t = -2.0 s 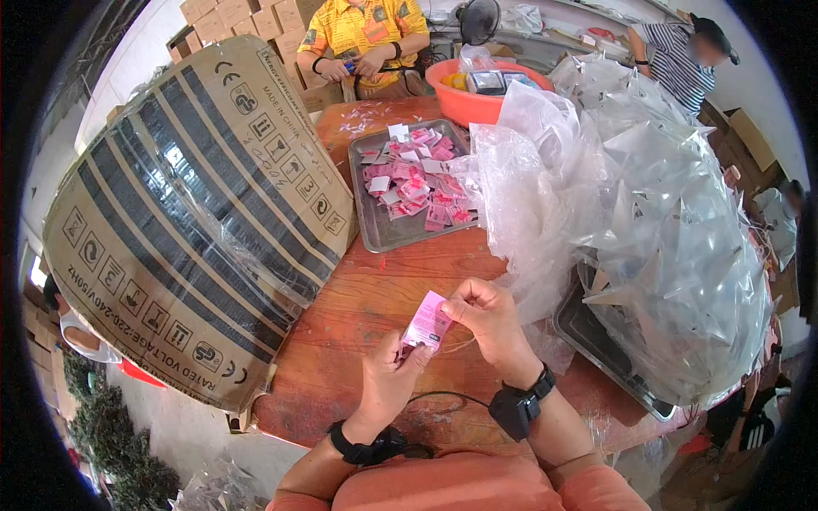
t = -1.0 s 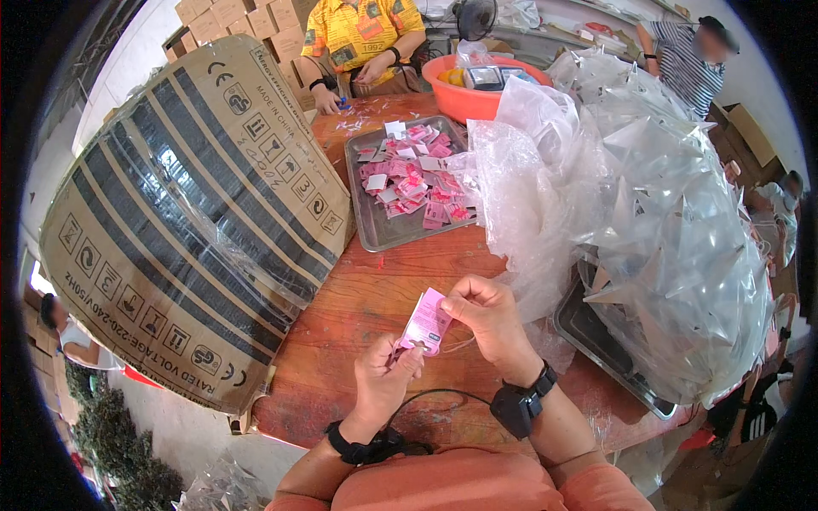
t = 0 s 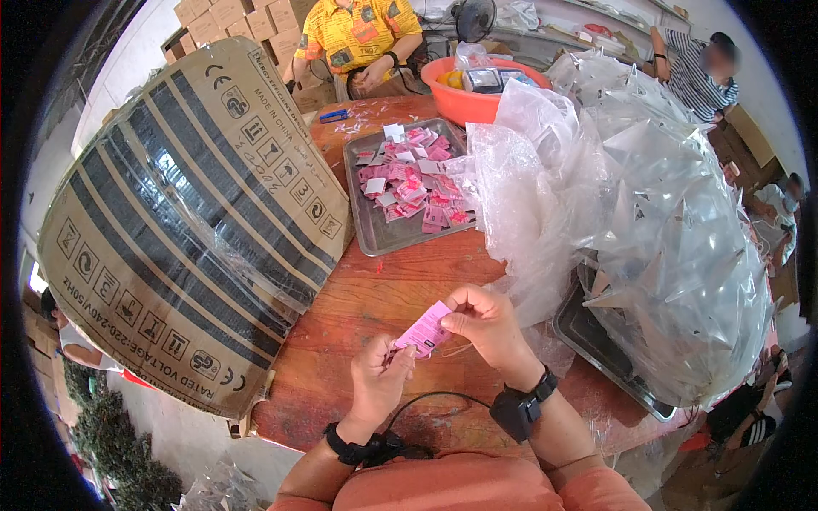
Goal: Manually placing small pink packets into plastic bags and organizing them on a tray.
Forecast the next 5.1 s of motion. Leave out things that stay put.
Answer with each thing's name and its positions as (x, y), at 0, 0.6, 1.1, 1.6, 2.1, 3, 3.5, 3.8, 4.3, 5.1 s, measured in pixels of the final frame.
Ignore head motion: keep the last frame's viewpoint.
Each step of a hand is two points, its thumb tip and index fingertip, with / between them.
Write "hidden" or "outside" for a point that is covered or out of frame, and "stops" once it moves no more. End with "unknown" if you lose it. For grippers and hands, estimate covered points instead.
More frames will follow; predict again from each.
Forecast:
pink folded card tag: (424, 330) (414, 355) (416, 365) (420, 373) (407, 365) (405, 365) (411, 365) (409, 366) (405, 361) (409, 343)
left hand: (410, 348)/(407, 353) (406, 341)/(400, 342) (410, 359)/(404, 354) (412, 369)/(408, 366) (402, 358)/(396, 358) (397, 345)/(398, 347) (405, 348)/(406, 346) (405, 344)/(403, 346) (404, 333)/(402, 334) (400, 320)/(398, 324)
right hand: (442, 320)/(444, 315) (434, 341)/(430, 333) (428, 348)/(431, 349) (420, 352)/(427, 366) (417, 349)/(416, 350) (424, 359)/(416, 346) (422, 348)/(426, 347) (420, 345)/(424, 342) (418, 339)/(417, 345) (412, 318)/(415, 324)

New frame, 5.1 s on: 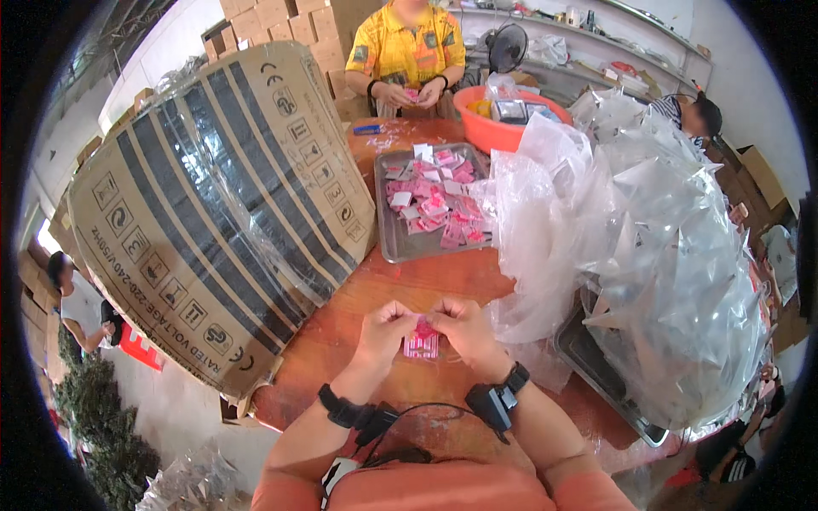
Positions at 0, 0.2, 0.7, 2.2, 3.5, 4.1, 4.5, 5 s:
pink folded card tag: (421, 339) (416, 329) (314, 169) hidden hidden hidden hidden hidden
left hand: (414, 316)/(413, 320) (408, 309)/(408, 312) (301, 157)/(301, 156) (382, 155)/(382, 156) (450, 233)/(455, 216) (456, 238)/(460, 224) (456, 240)/(460, 222) (447, 238)/(449, 222)
right hand: (426, 315)/(428, 321) (423, 307)/(418, 313) (428, 313)/(421, 316) (493, 371)/(488, 376) (490, 377)/(486, 379) stops

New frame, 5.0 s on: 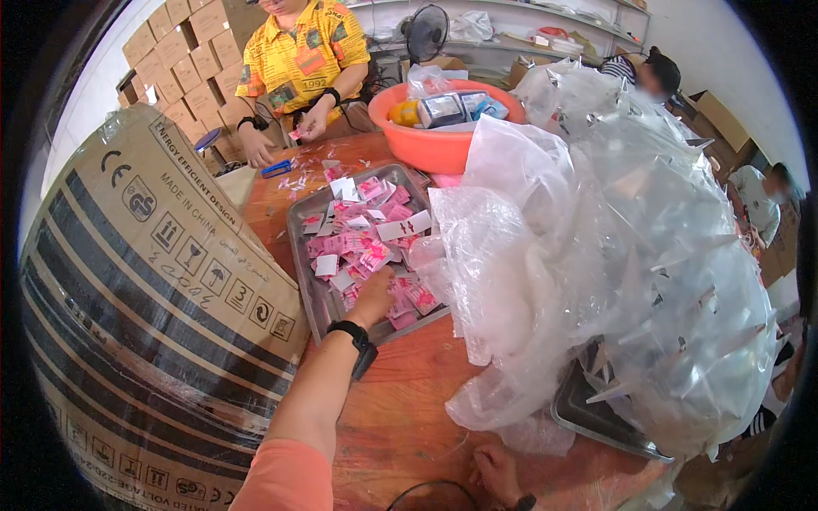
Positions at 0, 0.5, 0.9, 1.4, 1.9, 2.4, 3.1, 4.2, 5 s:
pink folded card tag: hidden (370, 317) (360, 363) (358, 439) (337, 444) (369, 462) (360, 470) (379, 467) (387, 468)
pink folded card tag: hidden (377, 318) (370, 350) (381, 422) (399, 390) (380, 387) stops
thin string loop: hidden hidden (447, 450) hidden hidden hidden (451, 444) (416, 460) (412, 482)
left hand: (394, 298)/(392, 277) (358, 310)/(358, 303) (346, 358)/(347, 354) (347, 431)/(350, 428) (317, 439)/(321, 435) (354, 471)/(355, 466) (342, 466)/(344, 474) (361, 468)/(368, 470) (365, 464)/(372, 466)
right hand: (478, 455)/(473, 455) (477, 448)/(474, 448) (465, 439)/(465, 438) (386, 426)/(386, 429) (413, 400)/(417, 390) (385, 457)/(385, 458) (470, 442)/(472, 440) (430, 476)/(433, 477) (415, 487)/(420, 490)

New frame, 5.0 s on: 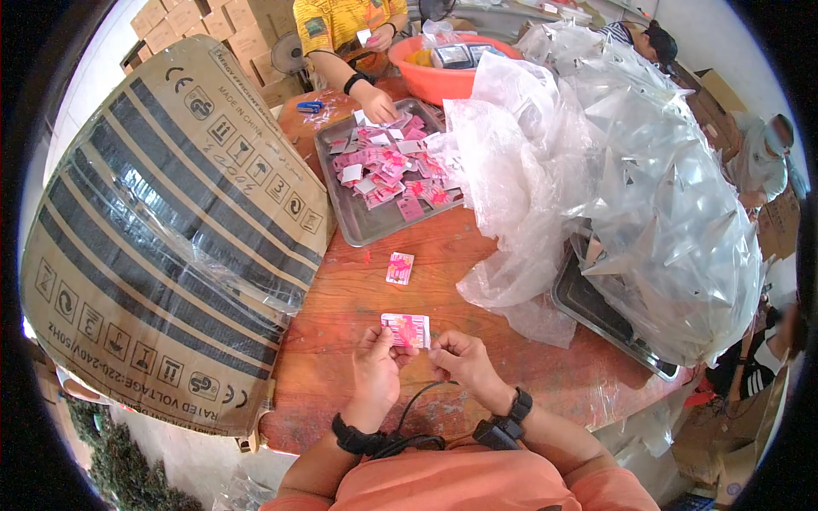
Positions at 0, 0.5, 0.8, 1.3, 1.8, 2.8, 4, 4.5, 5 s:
pink folded card tag: (405, 331) (407, 333) (416, 333) (415, 339) (424, 335) (424, 342) (421, 354) stops
left hand: (385, 327)/(391, 331) (388, 328)/(392, 329) (396, 328)/(402, 332) (398, 336)/(406, 340) (407, 341)/(412, 340) (411, 344)/(416, 344) (398, 360)/(403, 355) (407, 349)/(401, 337) (412, 341)/(412, 347)
right hand: (431, 352)/(435, 357) (429, 355)/(435, 361) (423, 353)/(427, 354) (434, 353)/(432, 329) (424, 346)/(424, 335) (419, 358)/(419, 347) (434, 349)/(435, 350) (427, 350)/(442, 351) (428, 340)/(425, 333)

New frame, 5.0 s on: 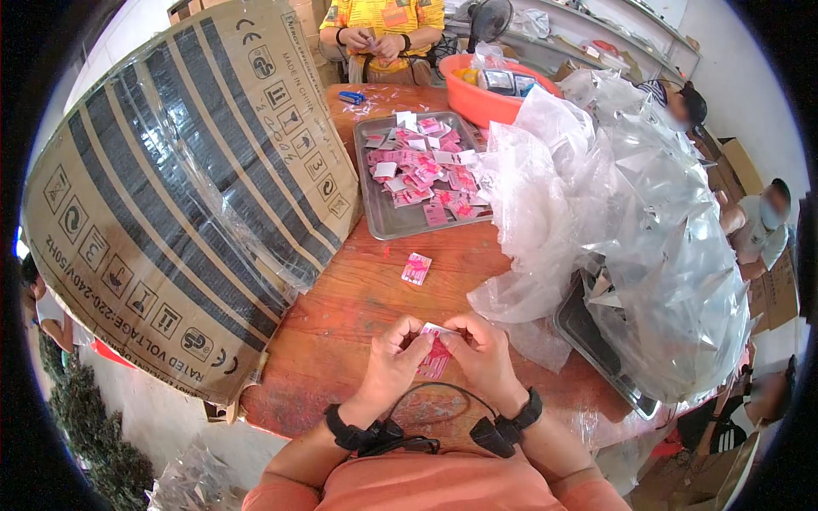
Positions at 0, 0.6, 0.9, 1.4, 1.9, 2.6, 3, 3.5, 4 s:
pink folded card tag: (433, 349) (431, 345) (431, 343) (429, 341) (426, 315) (337, 117) (358, 135) stops
left hand: (430, 335)/(429, 341) (425, 325)/(429, 327) (428, 320)/(433, 323) (429, 315)/(428, 318) (423, 289)/(422, 292) (329, 103)/(330, 103) (350, 124)/(352, 121) stops
right hand: (445, 336)/(445, 329) (450, 327)/(446, 325) (441, 329)/(445, 333) (436, 319)/(440, 325) (440, 294)/(443, 303) (476, 345)/(478, 349) (475, 354)/(477, 358) (473, 356)/(475, 357) (479, 352)/(479, 348)

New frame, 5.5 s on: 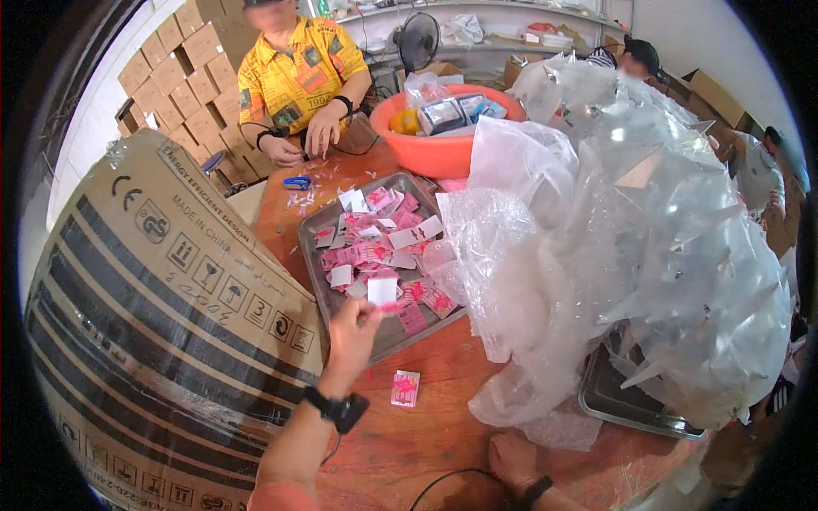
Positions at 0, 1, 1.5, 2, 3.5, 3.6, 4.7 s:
pink folded card tag with white inside: (382, 295) (359, 410) (367, 400) (365, 394) (389, 469) (394, 469) (370, 465)
small pink packet: hidden hidden (400, 252) (362, 337) (405, 488) (408, 487) (387, 481)
left hand: (377, 314)/(371, 312) (356, 419)/(353, 413) (366, 409)/(362, 405) (367, 417)/(358, 409) (385, 492)/(377, 490) (385, 490)/(376, 487) (367, 470)/(355, 474)
right hand: (495, 447)/(497, 446) (411, 291)/(409, 290) (396, 257)/(406, 256) (380, 330)/(381, 332) (396, 480)/(402, 476) (401, 480)/(404, 476) (387, 461)/(390, 460)

